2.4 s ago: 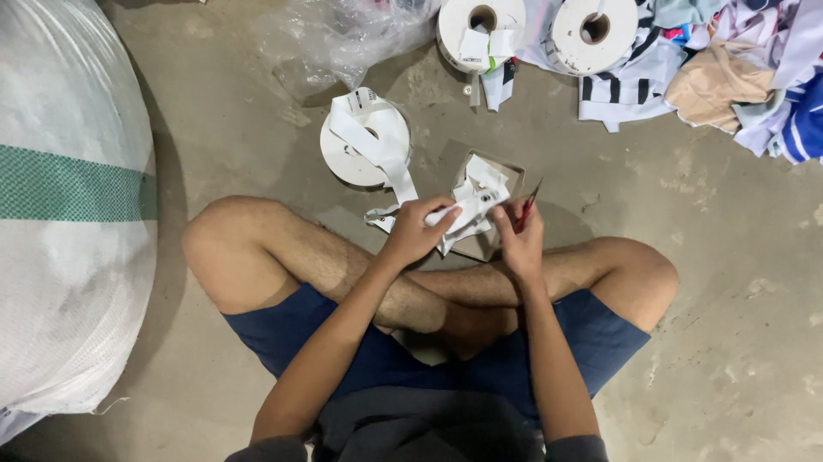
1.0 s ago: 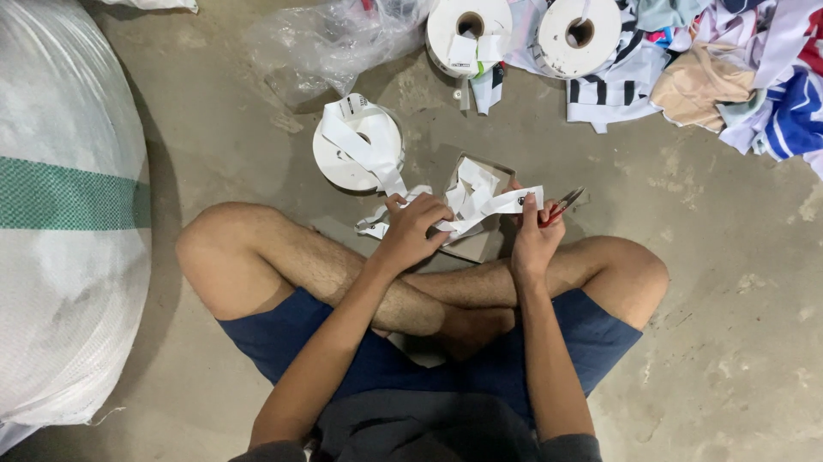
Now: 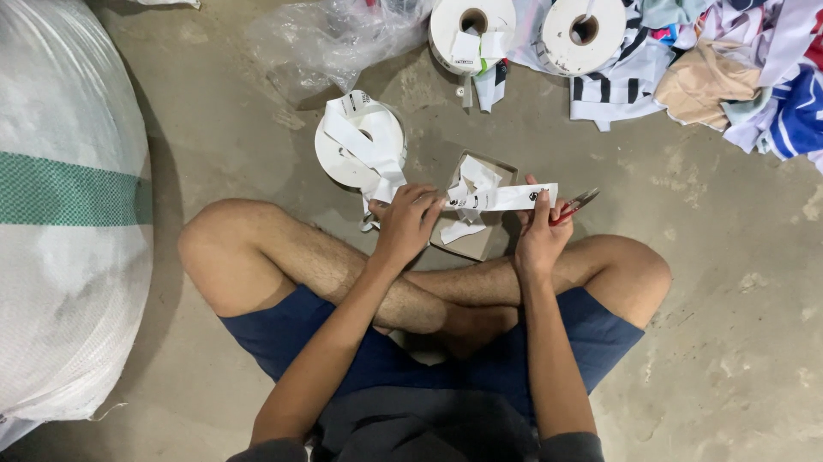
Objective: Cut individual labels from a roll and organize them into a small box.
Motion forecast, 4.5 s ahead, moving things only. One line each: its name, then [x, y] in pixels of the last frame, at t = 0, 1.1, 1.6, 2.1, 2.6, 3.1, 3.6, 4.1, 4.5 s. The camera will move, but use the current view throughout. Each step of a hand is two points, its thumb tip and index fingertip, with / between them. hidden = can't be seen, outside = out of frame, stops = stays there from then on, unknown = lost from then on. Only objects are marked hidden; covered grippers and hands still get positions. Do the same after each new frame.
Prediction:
white printed label strip: [468, 200] [469, 226] [467, 208] [470, 206] [465, 225] [467, 210] [465, 204] stops
red thread snips: [572, 207] [542, 204] [566, 204] [562, 201] [562, 202] [571, 203] [568, 204] [576, 206] [582, 209]
left hand: [442, 202]/[441, 203] [471, 228]/[470, 220] [447, 217]/[444, 192] [465, 224]/[468, 184] [468, 222]/[472, 223] [455, 211]/[461, 206] [449, 204]/[454, 206] [448, 202]/[450, 205] [445, 199]/[447, 199]
right hand: [546, 194]/[551, 214] [515, 202]/[522, 220] [538, 195]/[539, 211] [539, 197]/[532, 196] [537, 195]/[530, 192] [548, 194]/[540, 195] [544, 193]/[543, 217] [545, 193]/[555, 217] [537, 193]/[556, 219]

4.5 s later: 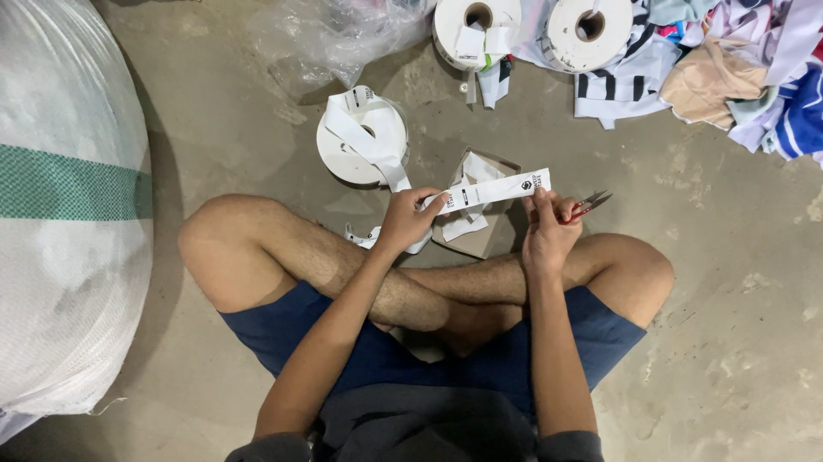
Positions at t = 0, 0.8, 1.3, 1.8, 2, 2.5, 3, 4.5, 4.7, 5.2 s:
white printed label strip: [465, 196] [466, 217] [436, 204] [422, 200] [424, 202] [436, 202] [467, 205] [472, 209] [473, 204] [466, 186]
red thread snips: [585, 207] [521, 239] [467, 266] [499, 212] [479, 198] [500, 210] [519, 201] [571, 212] stops
left hand: [447, 195]/[449, 195] [449, 194]/[460, 184] [434, 186]/[444, 160] [415, 187]/[428, 164] [425, 194]/[433, 176] [428, 191]/[433, 167] [442, 200]/[439, 205] [448, 233]/[440, 217] [440, 232]/[441, 200] [417, 210]/[419, 213]
right hand: [540, 190]/[559, 216] [461, 256]/[506, 261] [444, 267]/[470, 275] [468, 221]/[492, 214] [465, 221]/[485, 211] [469, 207]/[492, 184] [492, 210]/[511, 219] [540, 197]/[551, 220] [539, 200]/[550, 219] [544, 193]/[553, 209]

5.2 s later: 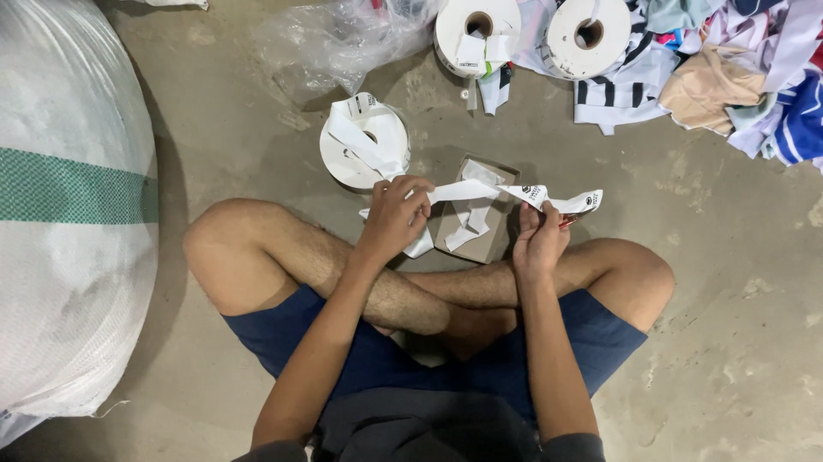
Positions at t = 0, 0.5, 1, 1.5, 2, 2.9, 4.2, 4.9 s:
white printed label strip: [468, 190] [472, 206] [462, 193] [450, 186] [466, 201] [484, 206] [458, 196] [475, 224]
red thread snips: [568, 217] [572, 212] [523, 224] [472, 239] stops
left hand: [420, 213]/[421, 217] [391, 210]/[416, 173] [444, 219]/[440, 210] [435, 188]/[437, 192] [440, 207]/[448, 204] [481, 212]/[483, 204] [468, 228]/[457, 215] [476, 241]/[476, 207]
right hand: [545, 197]/[554, 213] [545, 188]/[553, 204] [517, 218]/[526, 221] [496, 217]/[502, 213] [482, 183]/[473, 189] [503, 177]/[500, 181] [464, 214]/[488, 187] [486, 194]/[496, 187]

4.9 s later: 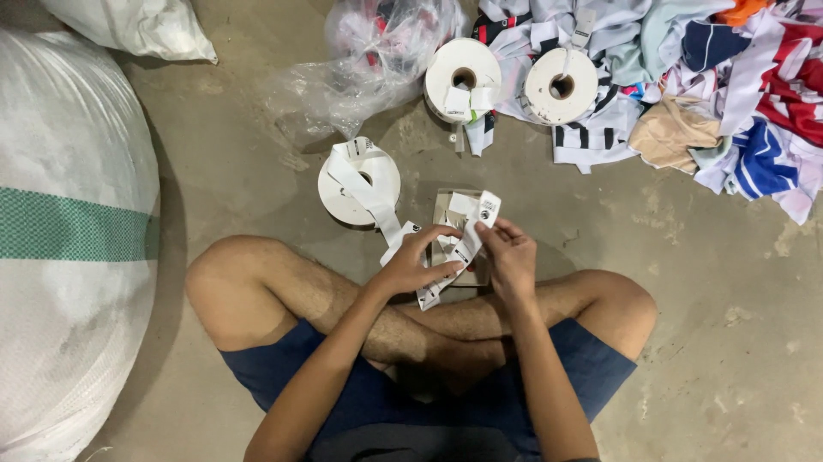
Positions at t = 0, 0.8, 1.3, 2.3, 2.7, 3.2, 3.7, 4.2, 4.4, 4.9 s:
left hand: [464, 266]/[463, 235] [452, 265]/[447, 265] [459, 273]/[461, 268] [448, 265]/[452, 258] [447, 274]/[446, 263] [452, 262]/[452, 253] [446, 276]/[447, 256] [435, 276]/[434, 268] [433, 276]/[431, 270] [434, 235]/[448, 226]
right hand: [472, 223]/[481, 216] [484, 213]/[481, 216] [497, 201]/[493, 208] [523, 193]/[519, 202] [559, 189]/[552, 198] [459, 248]/[457, 260] [529, 224]/[524, 224] [543, 203]/[538, 198] [548, 200]/[545, 192] [456, 255]/[455, 240]

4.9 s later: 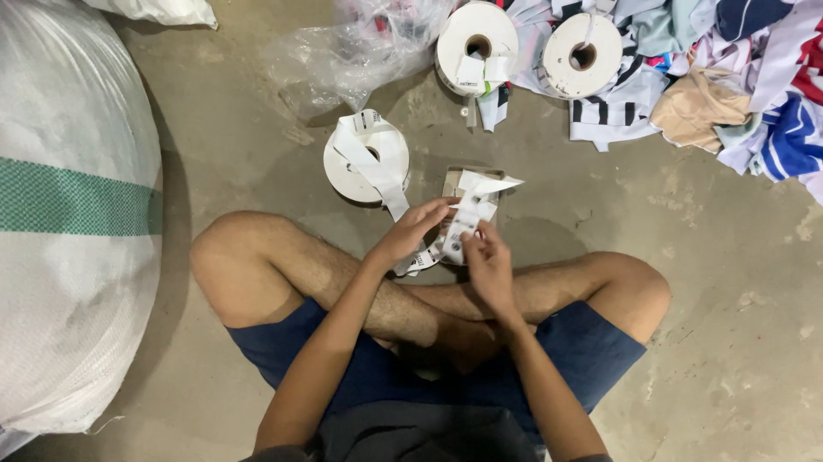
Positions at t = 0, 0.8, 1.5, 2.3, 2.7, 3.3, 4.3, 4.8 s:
white printed label strip: [463, 226] [442, 222] [438, 224] [456, 231] [459, 224] [462, 237] [449, 223] [466, 234]
red thread snips: [471, 224] [471, 224] [471, 224] hidden hidden hidden [472, 215] [497, 232]
left hand: [445, 211]/[460, 203] [440, 203]/[437, 185] [431, 193]/[431, 185] [438, 201]/[445, 208] [461, 232]/[468, 196] [470, 250]/[478, 217] [454, 242]/[453, 179] [472, 263]/[476, 196]
right hand: [466, 233]/[465, 218] [443, 241]/[451, 225] [443, 240]/[444, 240] [476, 220]/[471, 212] [471, 225]/[470, 220] [477, 223]/[475, 208] [484, 228]/[489, 230] [486, 241]/[483, 227]

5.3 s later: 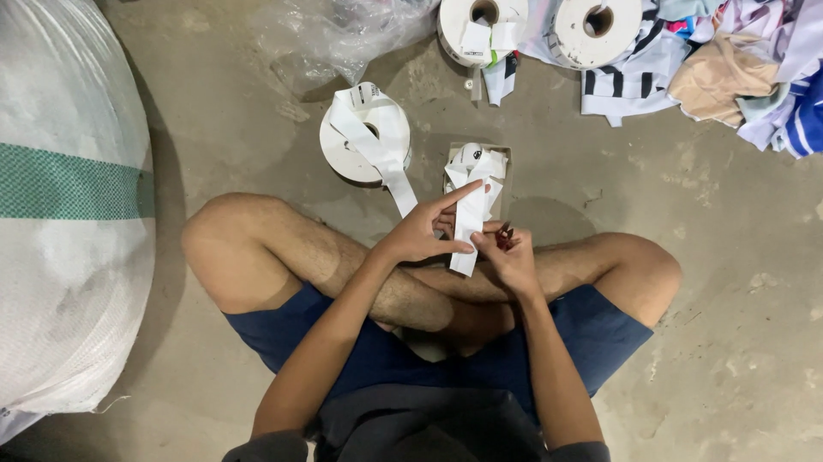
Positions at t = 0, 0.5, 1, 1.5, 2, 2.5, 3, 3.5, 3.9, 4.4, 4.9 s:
red thread snips: [504, 236] [500, 246] [499, 246] [512, 225] [496, 239] [492, 240] [514, 234] [538, 219] [496, 257] [497, 243] [489, 224]
left hand: [473, 251]/[479, 181] [468, 244]/[478, 174] [466, 249]/[482, 188] [469, 257]/[475, 182] [449, 204]/[460, 172] [448, 212]/[456, 176] [444, 217]/[467, 174] [469, 222]/[471, 240] [445, 193]/[453, 179] [451, 206]/[451, 165] [463, 227]/[468, 178]
right hand: [467, 232]/[469, 230] [466, 243]/[469, 242] [466, 239]/[468, 242] [483, 221]/[482, 232] [467, 235]/[469, 240] [464, 236]/[466, 241] [483, 233]/[483, 230] [507, 223]/[500, 207] [465, 265]/[459, 256] [481, 245]/[469, 223] [498, 236]/[493, 224]

